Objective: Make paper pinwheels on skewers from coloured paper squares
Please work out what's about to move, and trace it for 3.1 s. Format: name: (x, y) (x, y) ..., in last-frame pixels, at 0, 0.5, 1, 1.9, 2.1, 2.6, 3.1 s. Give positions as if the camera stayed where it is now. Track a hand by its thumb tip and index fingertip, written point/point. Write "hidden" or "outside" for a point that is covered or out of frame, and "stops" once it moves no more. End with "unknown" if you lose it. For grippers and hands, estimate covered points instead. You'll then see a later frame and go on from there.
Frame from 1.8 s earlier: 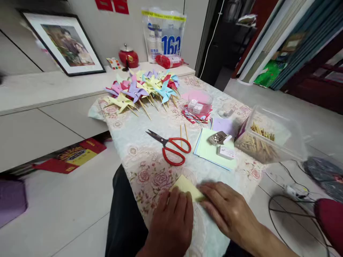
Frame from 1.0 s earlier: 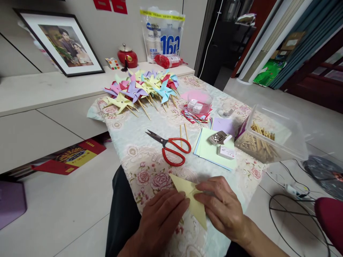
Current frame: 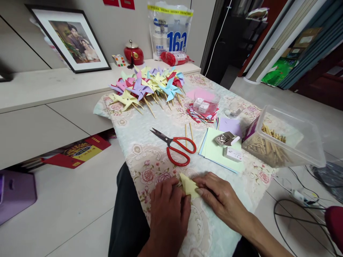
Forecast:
pale yellow paper square: (189, 186) (189, 186) (188, 185) (192, 180) (194, 185) (192, 188) (177, 177)
left hand: (184, 194)/(185, 198) (186, 195)/(188, 189) (186, 198)/(190, 191) (184, 186)/(190, 173) (186, 183)/(193, 181) (191, 191)/(192, 193) (180, 177)/(178, 175)
right hand: (200, 188)/(192, 186) (197, 184)/(189, 179) (198, 191)/(191, 186) (204, 186)/(198, 187) (205, 188)/(199, 189) (199, 188)/(196, 194) (189, 169)/(187, 178)

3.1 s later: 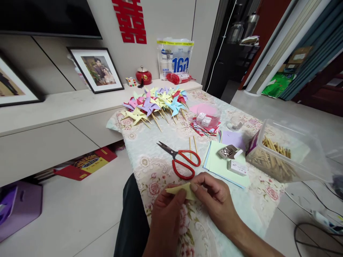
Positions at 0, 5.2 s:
pale yellow paper square: (183, 190) (191, 155)
red-handled scissors: (179, 157) (239, 191)
left hand: (186, 190)/(184, 188) (191, 152)/(187, 154)
right hand: (194, 182)/(193, 190) (214, 196)/(214, 185)

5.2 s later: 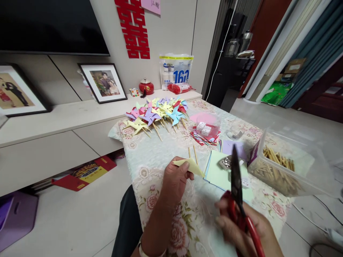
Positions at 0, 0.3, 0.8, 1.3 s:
pale yellow paper square: (191, 166) (197, 167) (201, 172) (198, 182)
red-handled scissors: (240, 207) (227, 169) (225, 160) (223, 157)
left hand: (190, 164)/(187, 165) (199, 167)/(196, 169) (197, 166)/(196, 163) (197, 170)/(197, 164)
right hand: (215, 212)/(214, 199) (211, 173)/(210, 166) (210, 169)/(210, 162) (208, 168)/(208, 160)

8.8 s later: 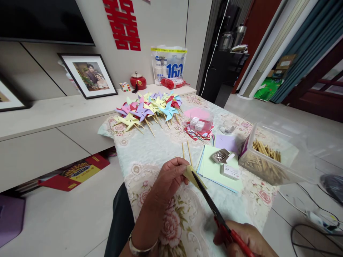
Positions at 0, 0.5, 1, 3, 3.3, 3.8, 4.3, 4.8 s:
pale yellow paper square: (193, 177) (192, 176) (162, 179) (179, 198) (193, 149) (199, 159) (198, 160) (202, 152)
red-handled scissors: hidden hidden (203, 192) (159, 162) stops
left hand: (189, 166)/(189, 169) (189, 166)/(189, 168) (157, 166)/(156, 170) (176, 172)/(172, 181) (190, 143)/(187, 145) (197, 151)/(194, 153) (188, 144)/(195, 152) (197, 152)/(197, 153)

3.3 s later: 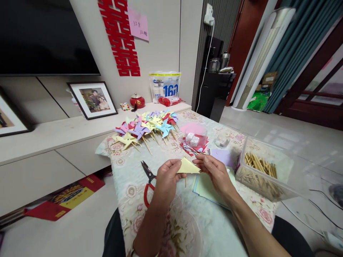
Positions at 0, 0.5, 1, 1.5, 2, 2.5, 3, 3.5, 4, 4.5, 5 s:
pale yellow paper square: (188, 167) (194, 177) (193, 178) (196, 170) (197, 169) (192, 172) (190, 173) (187, 171) (186, 172) (185, 169) (185, 169)
left hand: (184, 162)/(182, 163) (191, 169)/(189, 171) (182, 162)/(190, 170) (191, 170)/(192, 170) (193, 171)/(195, 168) (194, 176)/(193, 169) (196, 174)/(194, 167) (190, 171)/(186, 165) (190, 170)/(186, 162) (187, 168)/(185, 159) (185, 167)/(184, 159)
right hand: (204, 157)/(196, 158) (195, 171)/(192, 166) (195, 174)/(192, 169) (198, 167)/(202, 173) (201, 166)/(202, 172) (197, 168)/(198, 173) (194, 173)/(194, 167) (205, 163)/(195, 163) (198, 169)/(196, 164) (195, 174)/(194, 165) (195, 175)/(194, 166)

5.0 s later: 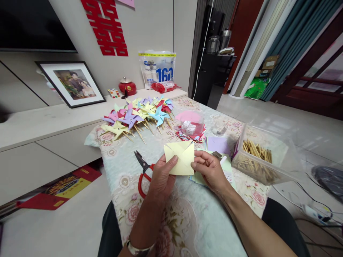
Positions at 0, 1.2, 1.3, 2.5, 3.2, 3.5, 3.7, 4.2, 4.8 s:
pale yellow paper square: (180, 158) (191, 157) (186, 154) (181, 157) (183, 160) (185, 160) (185, 160) (184, 160) (183, 169)
left hand: (180, 156)/(179, 147) (184, 156)/(191, 158) (173, 151)/(187, 151) (187, 162)/(183, 155) (189, 164)/(186, 156) (189, 164)/(187, 157) (189, 163)/(188, 158) (190, 164)/(187, 158) (188, 173)/(186, 163)
right hand: (191, 164)/(189, 155) (202, 158)/(194, 154) (198, 161)/(190, 159) (190, 164)/(187, 158) (189, 165)/(192, 169) (189, 166)/(194, 171) (190, 166)/(194, 171) (190, 166)/(194, 171) (200, 160)/(200, 141)

